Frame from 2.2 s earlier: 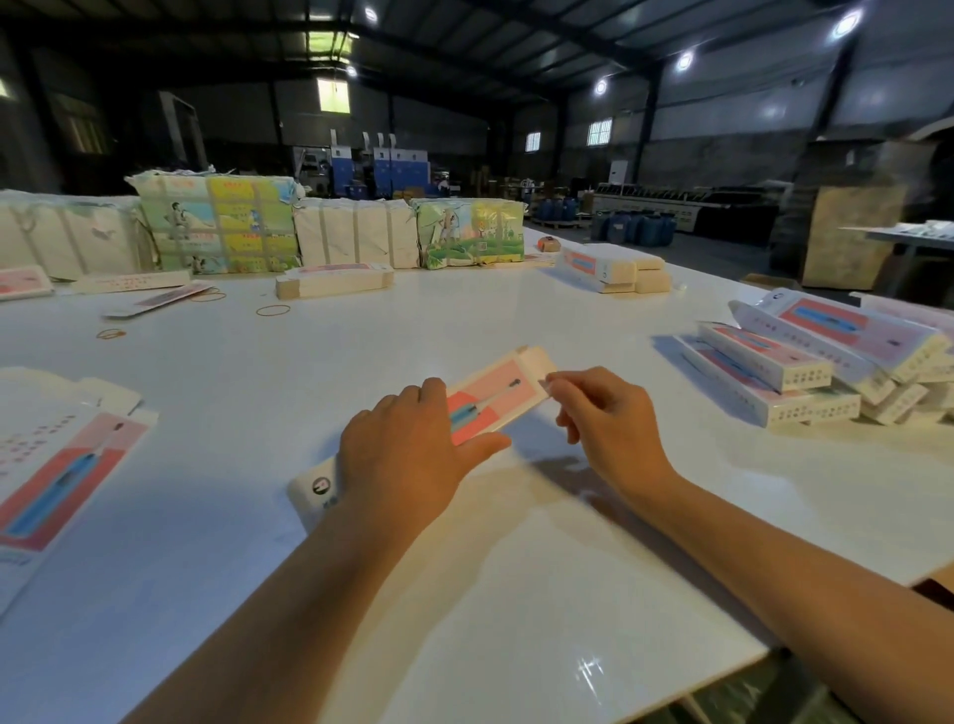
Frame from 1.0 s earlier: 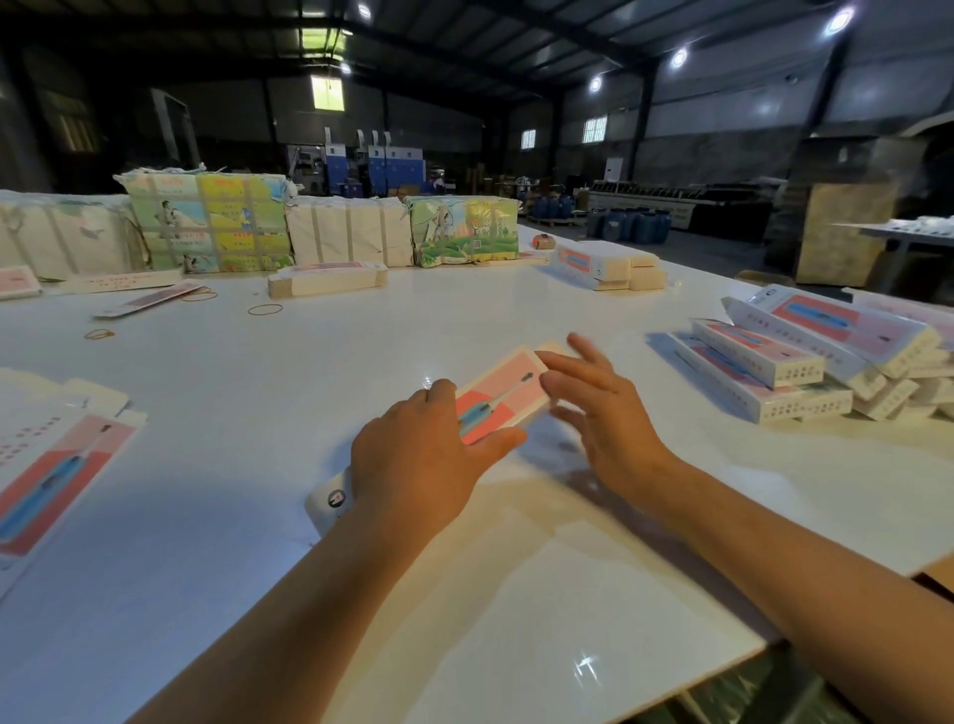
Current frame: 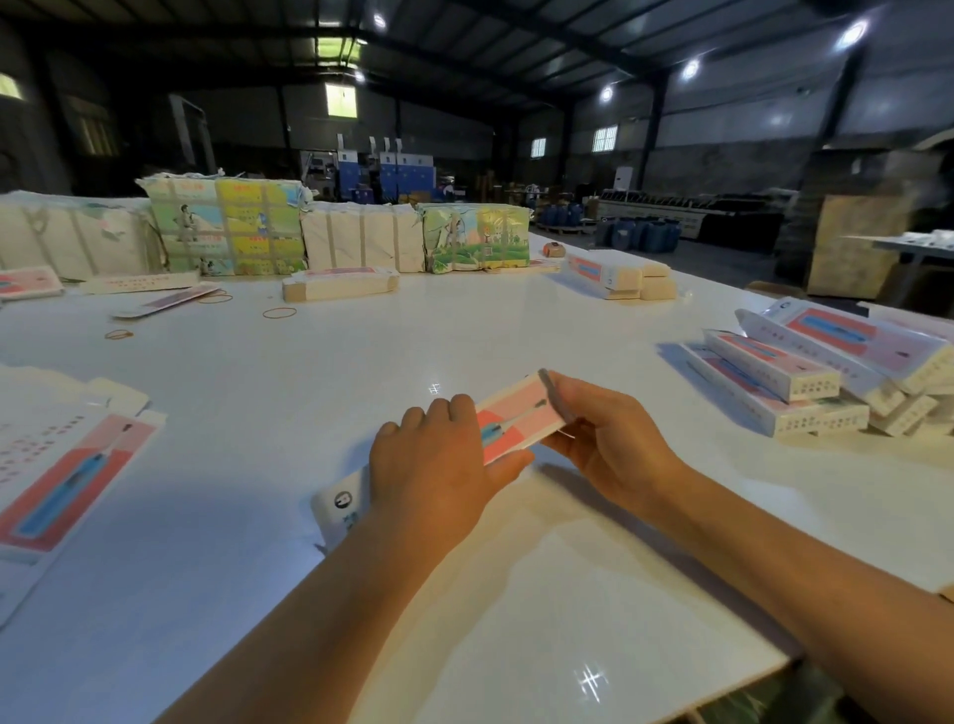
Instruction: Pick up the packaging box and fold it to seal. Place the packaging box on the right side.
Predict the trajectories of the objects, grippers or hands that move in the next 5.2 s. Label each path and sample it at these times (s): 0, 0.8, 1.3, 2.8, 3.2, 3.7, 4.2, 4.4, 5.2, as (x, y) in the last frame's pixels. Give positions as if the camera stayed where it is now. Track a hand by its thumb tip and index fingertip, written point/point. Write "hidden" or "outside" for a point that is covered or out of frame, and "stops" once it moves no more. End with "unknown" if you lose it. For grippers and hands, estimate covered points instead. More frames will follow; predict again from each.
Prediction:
pink and white toothbrush box: (486, 434) (495, 436) (496, 435) (932, 315) (897, 316) stops
pink and white toothbrush box: (52, 482) (52, 482) (52, 482) (52, 482) (52, 482) (52, 482) (41, 519) (45, 521) (458, 469)
left hand: (526, 446)/(463, 417) (532, 462)/(473, 402) (534, 454)/(473, 400) (511, 490)/(513, 476) (523, 465)/(518, 437) (496, 459)/(487, 435) (109, 506)/outside (102, 504)/(3, 482) (439, 420)/(439, 442)
right hand: (551, 388)/(526, 388) (566, 392)/(542, 389) (561, 391)/(540, 401) (939, 340)/(938, 326) (825, 234)/(805, 224) (543, 449)/(533, 456) (554, 456)/(540, 457) (563, 456)/(547, 459) (555, 445)/(542, 436)

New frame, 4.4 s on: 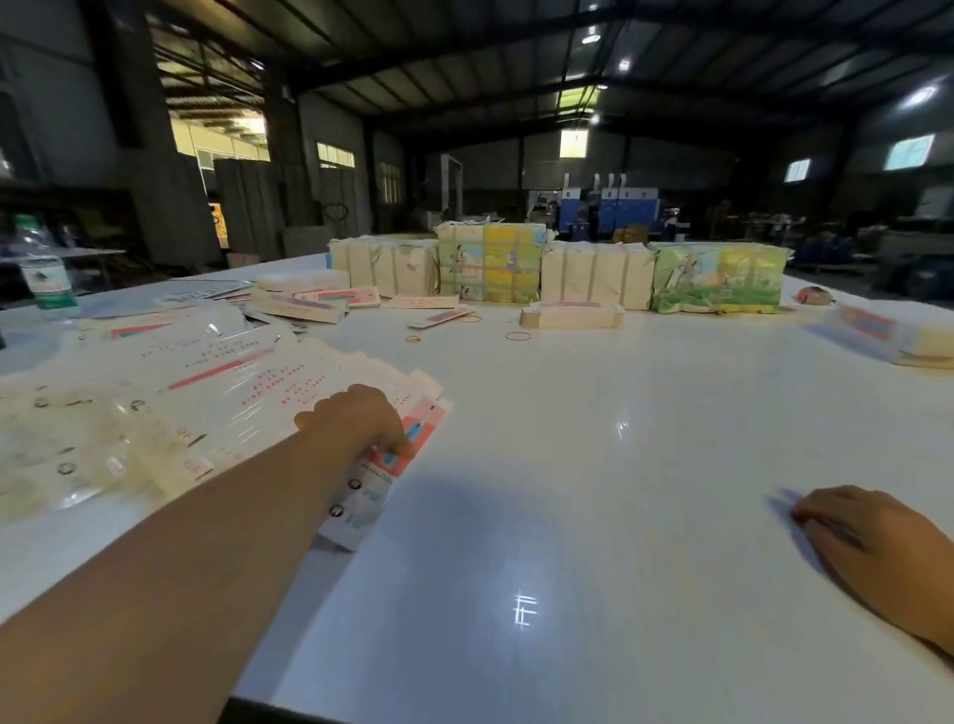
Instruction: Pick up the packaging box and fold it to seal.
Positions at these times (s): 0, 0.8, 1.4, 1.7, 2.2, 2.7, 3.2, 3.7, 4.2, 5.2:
pink and white toothbrush box: (382, 460) (690, 513) (724, 501) (728, 499) (713, 472) (733, 484) (735, 493) (755, 498) stops
left hand: (414, 458)/(368, 428) (679, 460)/(674, 481) (798, 534)/(716, 462) (785, 534)/(713, 473) (768, 492)/(690, 461) (792, 520)/(703, 463) (788, 523)/(711, 468) (821, 522)/(744, 468) (793, 512)/(725, 459) (798, 522)/(734, 458)
right hand: (820, 538)/(796, 535) (813, 521)/(793, 508) (827, 501)/(801, 513) (831, 481)/(814, 515) (830, 471)/(813, 444) (835, 460)/(856, 412) (830, 470)/(802, 466) (837, 462)/(814, 439) (841, 458)/(801, 480) (849, 460)/(821, 440)

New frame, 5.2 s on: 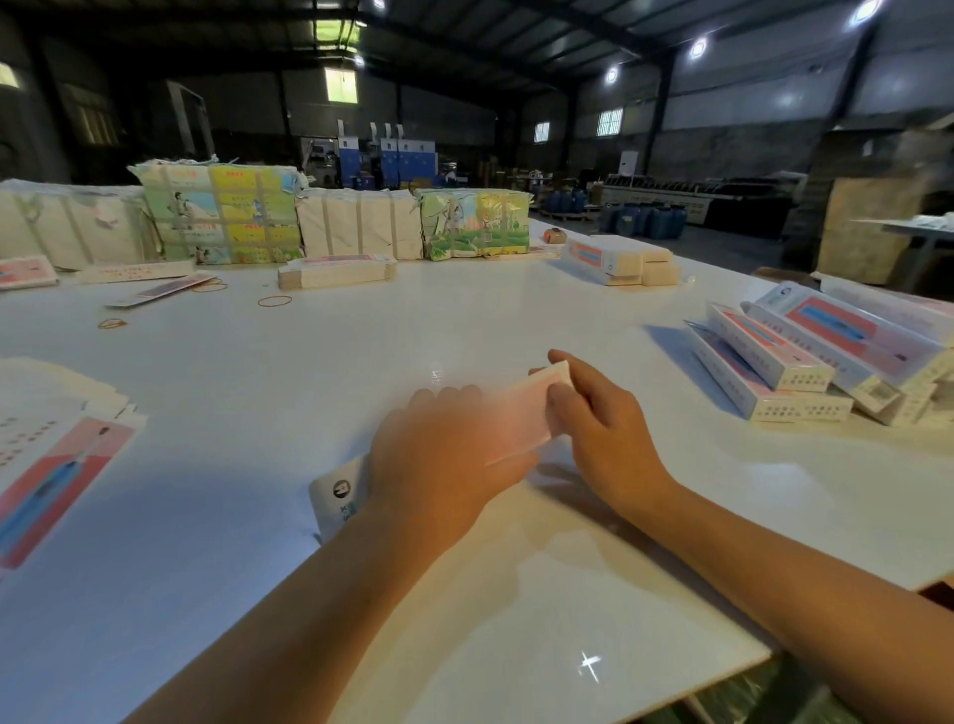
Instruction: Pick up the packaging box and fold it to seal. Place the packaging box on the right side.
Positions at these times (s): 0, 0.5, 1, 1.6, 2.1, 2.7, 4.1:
pink and white toothbrush box: (484, 433) (477, 419) (456, 424) (731, 243) (758, 310) (775, 323) (775, 323)
pink and white toothbrush box: (36, 493) (36, 493) (36, 493) (36, 493) (36, 493) (36, 493) (369, 435)
left hand: (529, 441)/(476, 393) (516, 420)/(456, 393) (490, 436)/(440, 382) (486, 472)/(490, 464) (487, 460)/(491, 446) (472, 455)/(470, 435) (375, 373)/(385, 374)
right hand: (560, 373)/(537, 360) (541, 378)/(523, 371) (494, 443)/(508, 343) (736, 284)/(753, 263) (791, 303)/(811, 289) (535, 423)/(541, 444) (559, 422)/(564, 441)

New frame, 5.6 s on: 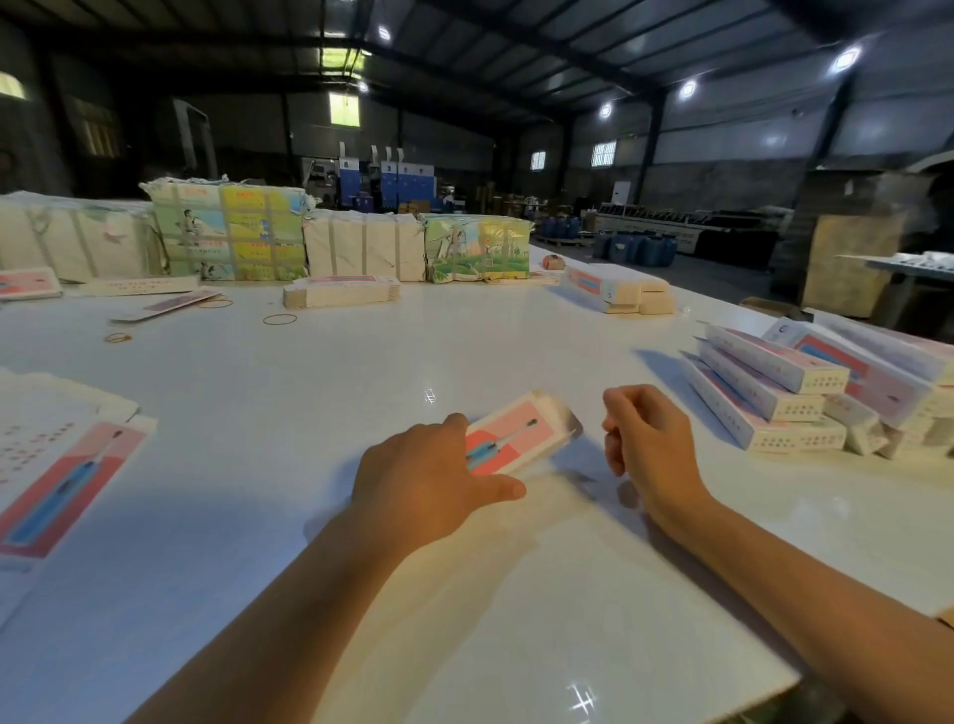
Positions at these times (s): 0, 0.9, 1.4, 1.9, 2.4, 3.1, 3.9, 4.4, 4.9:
pink and white toothbrush box: (475, 454) (488, 459) (494, 455) (494, 461) (501, 458) (502, 460) (497, 458) (482, 462) (625, 281)
left hand: (524, 477)/(475, 440) (534, 478)/(483, 443) (548, 466)/(494, 437) (543, 469)/(488, 444) (543, 470)/(491, 438) (538, 472)/(488, 427) (538, 467)/(484, 433) (519, 476)/(480, 413) (490, 463)/(462, 440)
right hand: (605, 394)/(597, 413) (555, 421)/(537, 410) (559, 411)/(536, 399) (555, 421)/(558, 357) (564, 414)/(543, 406) (577, 411)/(541, 417) (554, 418)/(533, 411) (506, 493)/(509, 396) (663, 335)/(669, 298)

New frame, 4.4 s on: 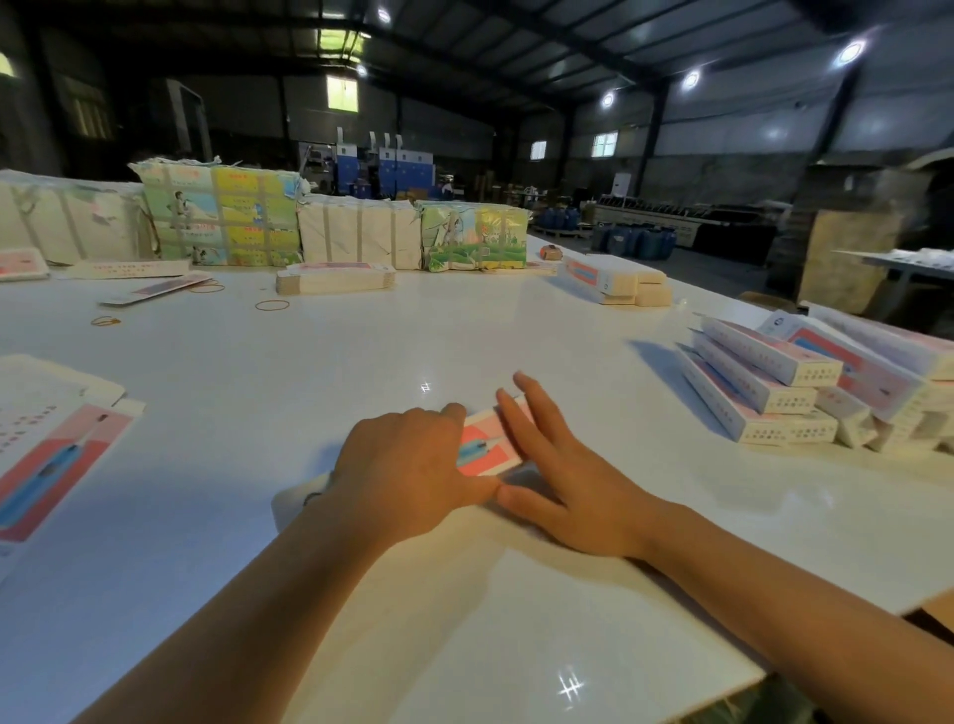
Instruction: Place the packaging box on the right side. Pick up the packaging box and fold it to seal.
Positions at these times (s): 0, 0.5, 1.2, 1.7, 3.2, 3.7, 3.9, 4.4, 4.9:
pink and white toothbrush box: (467, 452) (608, 273) (799, 345) stops
pink and white toothbrush box: (34, 475) (34, 475) (34, 475) (34, 475) (437, 486) (470, 478) (464, 466) (450, 438) (468, 451)
left hand: (506, 467)/(468, 403) (477, 453)/(449, 430) (464, 454)/(464, 445) (416, 429)/(406, 415) (419, 419)/(410, 448) (524, 528)/(476, 408) (512, 500)/(467, 425) (501, 456)/(440, 423) (513, 474)/(459, 424)
right hand: (491, 484)/(497, 386) (653, 327)/(659, 290) (647, 330)/(632, 324) (525, 451)/(525, 472) (562, 414)/(543, 434) (555, 443)/(541, 466) (553, 437)/(536, 457) (550, 417)/(528, 425) (549, 419)/(527, 407)

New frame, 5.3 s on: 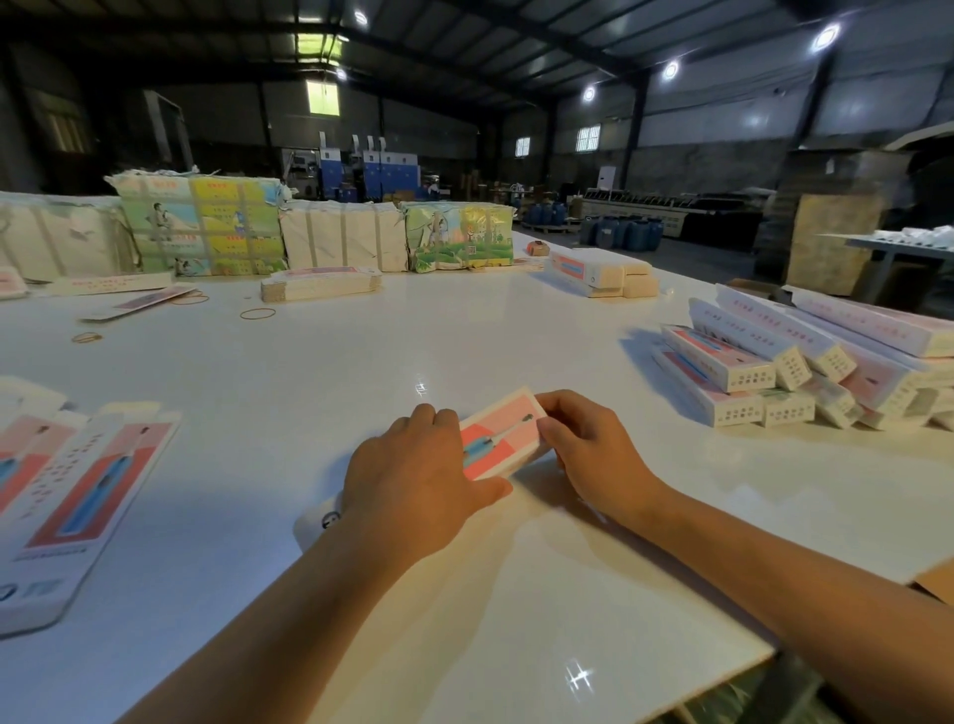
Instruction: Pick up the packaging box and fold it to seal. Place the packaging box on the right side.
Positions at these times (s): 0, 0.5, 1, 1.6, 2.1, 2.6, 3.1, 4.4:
pink and white toothbrush box: (470, 452) (475, 449) (480, 453) (485, 454) (492, 454) (467, 435) (461, 438) (860, 325)
left hand: (510, 469)/(456, 428) (530, 463)/(471, 423) (520, 468)/(469, 420) (520, 465)/(478, 400) (520, 463)/(479, 399) (506, 447)/(451, 406) (497, 449)/(445, 403) (503, 491)/(505, 479)
right hand: (544, 414)/(518, 412) (542, 396)/(544, 377) (547, 394)/(520, 410) (559, 399)/(530, 413) (555, 400)/(535, 394) (546, 399)/(522, 413) (527, 421)/(519, 393) (821, 334)/(826, 333)

